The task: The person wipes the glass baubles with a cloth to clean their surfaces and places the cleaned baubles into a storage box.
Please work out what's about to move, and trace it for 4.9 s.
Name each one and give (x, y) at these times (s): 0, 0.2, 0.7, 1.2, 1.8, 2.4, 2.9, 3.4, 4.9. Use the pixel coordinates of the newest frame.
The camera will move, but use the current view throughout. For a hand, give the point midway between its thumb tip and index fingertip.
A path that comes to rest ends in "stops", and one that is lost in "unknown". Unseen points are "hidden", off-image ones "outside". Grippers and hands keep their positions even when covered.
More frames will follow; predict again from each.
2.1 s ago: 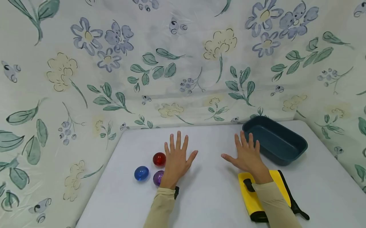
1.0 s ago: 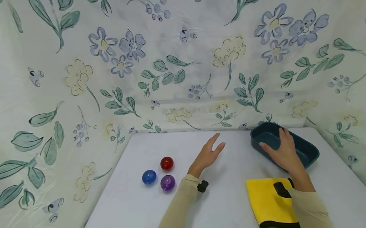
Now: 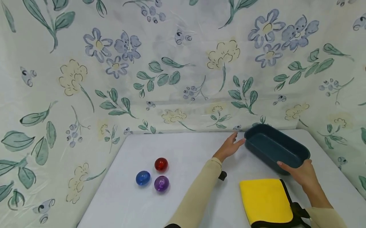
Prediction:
dark teal storage box: (277, 149) (275, 148) (270, 149) (267, 150) (260, 150) (247, 148) (236, 147) (225, 148) (211, 150)
left hand: (231, 135) (233, 135) (235, 140) (234, 141) (226, 144) (215, 145) (204, 147) (195, 148) unknown
right hand: (284, 158) (281, 158) (280, 157) (276, 158) (269, 157) (256, 154) (245, 152) (234, 151) (220, 151)

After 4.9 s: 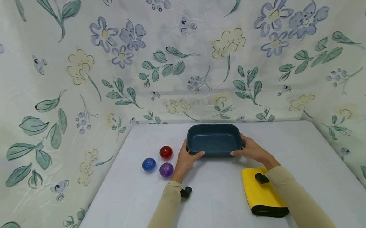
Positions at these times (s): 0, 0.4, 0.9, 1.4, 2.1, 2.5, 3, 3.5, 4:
right hand: (223, 141) (223, 142) (227, 143) (246, 149) (272, 171) (272, 177) (268, 182) (269, 177) (269, 178)

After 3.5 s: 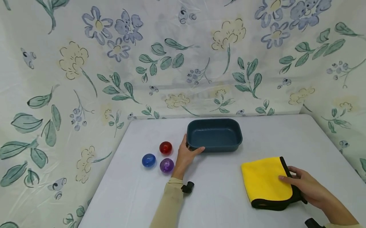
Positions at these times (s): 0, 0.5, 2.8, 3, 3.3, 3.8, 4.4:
yellow cloth with black trim: (267, 182) (269, 180) hidden (268, 173) (264, 169) (252, 157) (238, 144)
purple glass bauble: (166, 165) (166, 165) (167, 165) (167, 165) (169, 165) (181, 150) (200, 140)
left hand: (185, 139) (185, 138) (159, 163) (159, 164) (161, 164) (172, 149) (190, 138)

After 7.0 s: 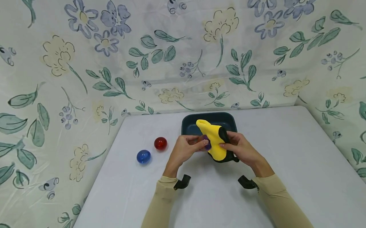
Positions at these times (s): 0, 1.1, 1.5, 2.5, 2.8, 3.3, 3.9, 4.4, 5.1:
purple glass bauble: (205, 142) (204, 137) (205, 138) (205, 138) (208, 140) (208, 143) (206, 137) (204, 135) (206, 134)
left hand: (196, 138) (194, 134) (195, 134) (195, 135) (197, 139) (199, 139) (195, 133) stops
right hand: (207, 139) (210, 135) (211, 134) (209, 134) (209, 136) (210, 137) (210, 136) (210, 135) (212, 133)

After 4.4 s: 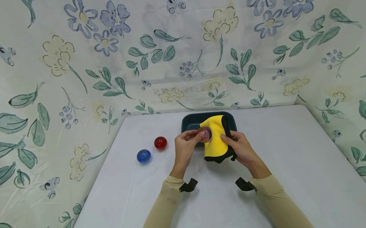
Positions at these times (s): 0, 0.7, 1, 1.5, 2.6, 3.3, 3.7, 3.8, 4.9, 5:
yellow cloth with black trim: (217, 137) (219, 136) (218, 137) (219, 138) (222, 136) (222, 136) (221, 135) (220, 136) (223, 134) (224, 135)
purple glass bauble: (204, 134) (206, 133) (205, 133) (205, 134) (210, 139) (211, 136) (210, 133) (207, 132) (213, 139) (214, 140)
left hand: (192, 131) (194, 131) (195, 131) (195, 133) (200, 136) (199, 134) (198, 130) (196, 130) (202, 136) (204, 136)
right hand: (210, 134) (212, 132) (210, 133) (212, 135) (216, 130) (217, 129) (216, 129) (215, 131) (216, 128) (217, 128)

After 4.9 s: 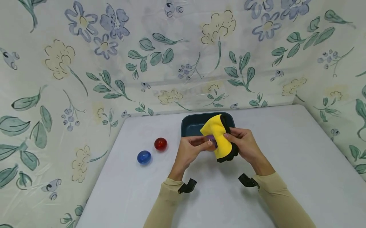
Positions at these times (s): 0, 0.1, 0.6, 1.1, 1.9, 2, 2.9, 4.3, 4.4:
purple glass bauble: (210, 142) (211, 143) (211, 141) (207, 136) (206, 137) (207, 138) (212, 139) (205, 139) (206, 141)
left hand: (200, 139) (201, 139) (199, 137) (194, 133) (196, 134) (198, 136) (202, 137) (196, 137) (197, 139)

